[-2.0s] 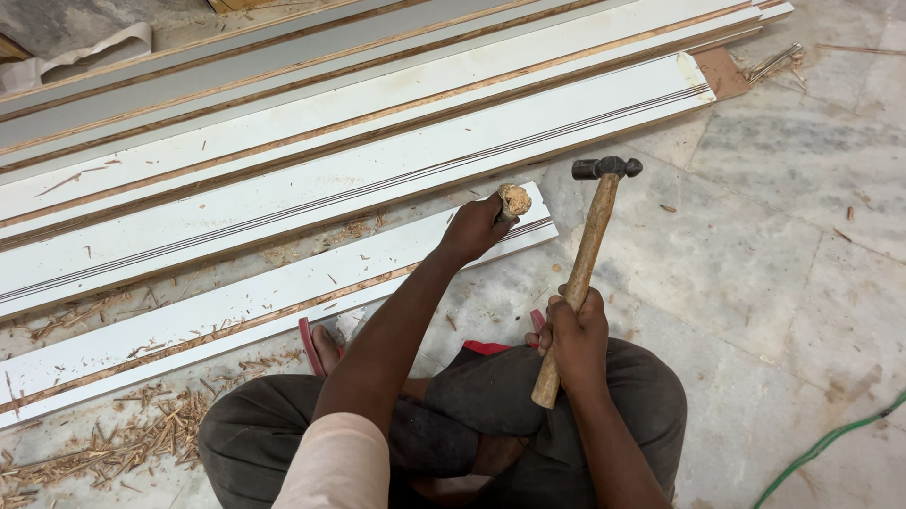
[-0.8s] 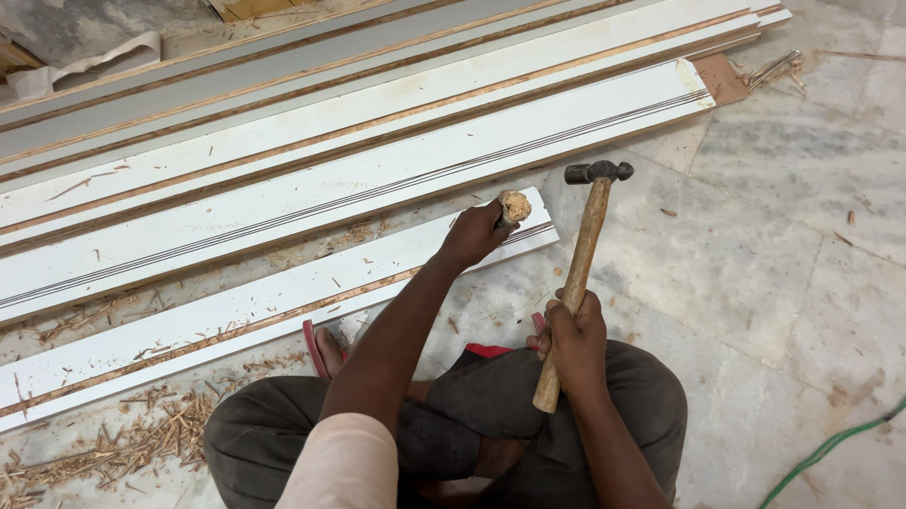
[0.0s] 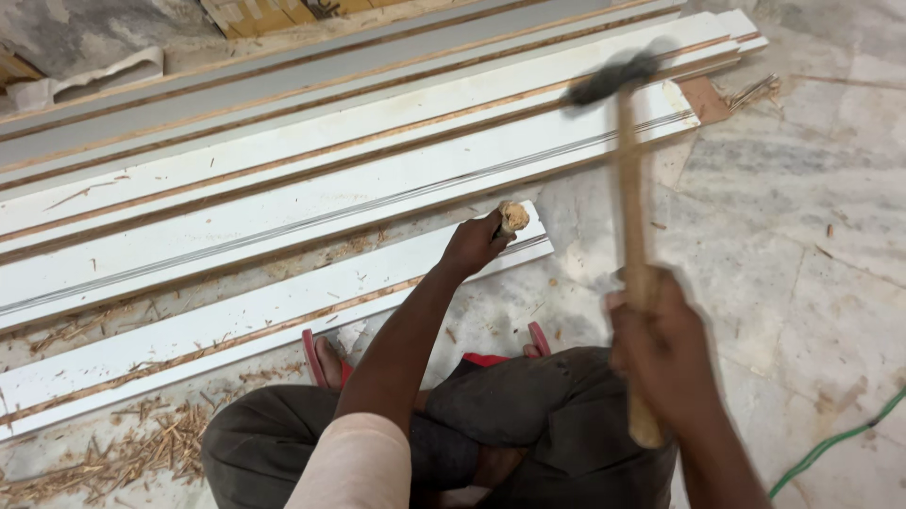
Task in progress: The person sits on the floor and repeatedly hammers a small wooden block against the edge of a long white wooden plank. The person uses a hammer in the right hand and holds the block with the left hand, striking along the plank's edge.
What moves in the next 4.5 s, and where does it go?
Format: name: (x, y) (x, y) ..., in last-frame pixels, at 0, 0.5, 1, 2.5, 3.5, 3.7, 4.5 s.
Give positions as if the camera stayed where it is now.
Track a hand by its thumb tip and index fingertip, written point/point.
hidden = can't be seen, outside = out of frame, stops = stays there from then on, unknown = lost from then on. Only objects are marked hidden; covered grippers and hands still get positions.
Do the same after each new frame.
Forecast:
ball-peen hammer with wooden handle: (633, 226) (608, 249) (646, 267) (611, 269) (608, 270) (598, 272) (763, 169)
right hand: (620, 302)/(622, 286) (593, 297)/(596, 289) (609, 306)/(609, 303) (581, 307)/(583, 303) (581, 307)/(583, 302) (575, 307)/(577, 303) (686, 275)/(701, 263)

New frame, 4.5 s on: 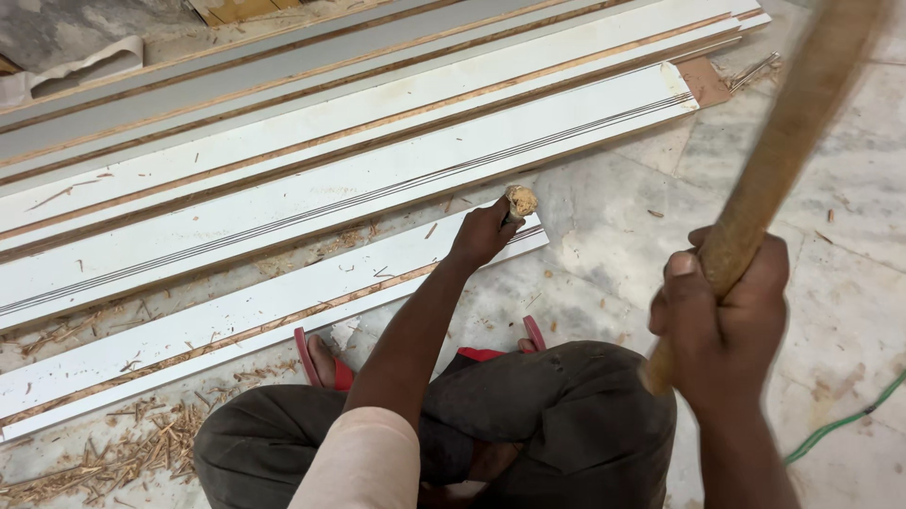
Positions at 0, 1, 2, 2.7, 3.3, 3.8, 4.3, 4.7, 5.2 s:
ball-peen hammer with wooden handle: (772, 163) (649, 238) (635, 259) (618, 264) (619, 264) (616, 264) (603, 260) stops
chisel with worn wooden handle: (515, 206) (540, 203) (545, 211) (513, 198) (516, 202) (511, 212) (493, 204) (533, 230) (518, 212)
left hand: (522, 224)/(512, 207) (533, 222)/(533, 200) (537, 227)/(537, 212) (512, 220)/(505, 197) (519, 219)/(514, 202) (516, 227)/(503, 218) (506, 218)/(494, 209) (522, 244)/(528, 215) (518, 231)/(508, 222)
right hand: (690, 272)/(705, 260) (613, 277)/(619, 278) (618, 271)/(620, 277) (600, 283)/(598, 285) (598, 288)/(598, 289) (596, 288)/(595, 289) (583, 291)/(584, 291) stops

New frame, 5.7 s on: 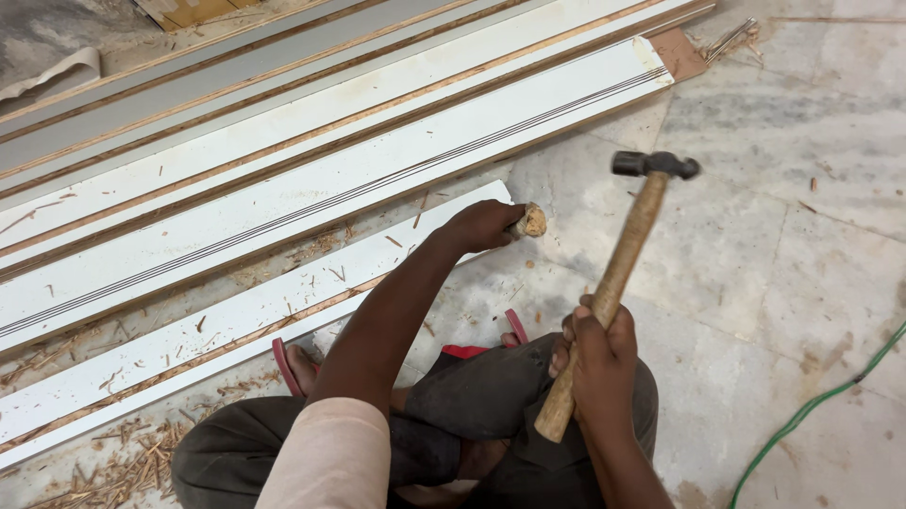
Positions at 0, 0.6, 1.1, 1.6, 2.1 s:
ball-peen hammer with wooden handle: (617, 276) (632, 280) (594, 259) (563, 266) (644, 225)
chisel with worn wooden handle: (525, 223) (524, 223) (516, 206) (508, 211) (503, 189)
left hand: (509, 240)/(526, 216) (513, 240)/(517, 226) (507, 224)/(509, 206) (495, 227)/(500, 211) (502, 211)/(495, 191)
right hand: (582, 310)/(579, 303) (585, 313)/(585, 310) (565, 292)/(569, 287) (550, 296)/(552, 298) (621, 254)/(622, 254)

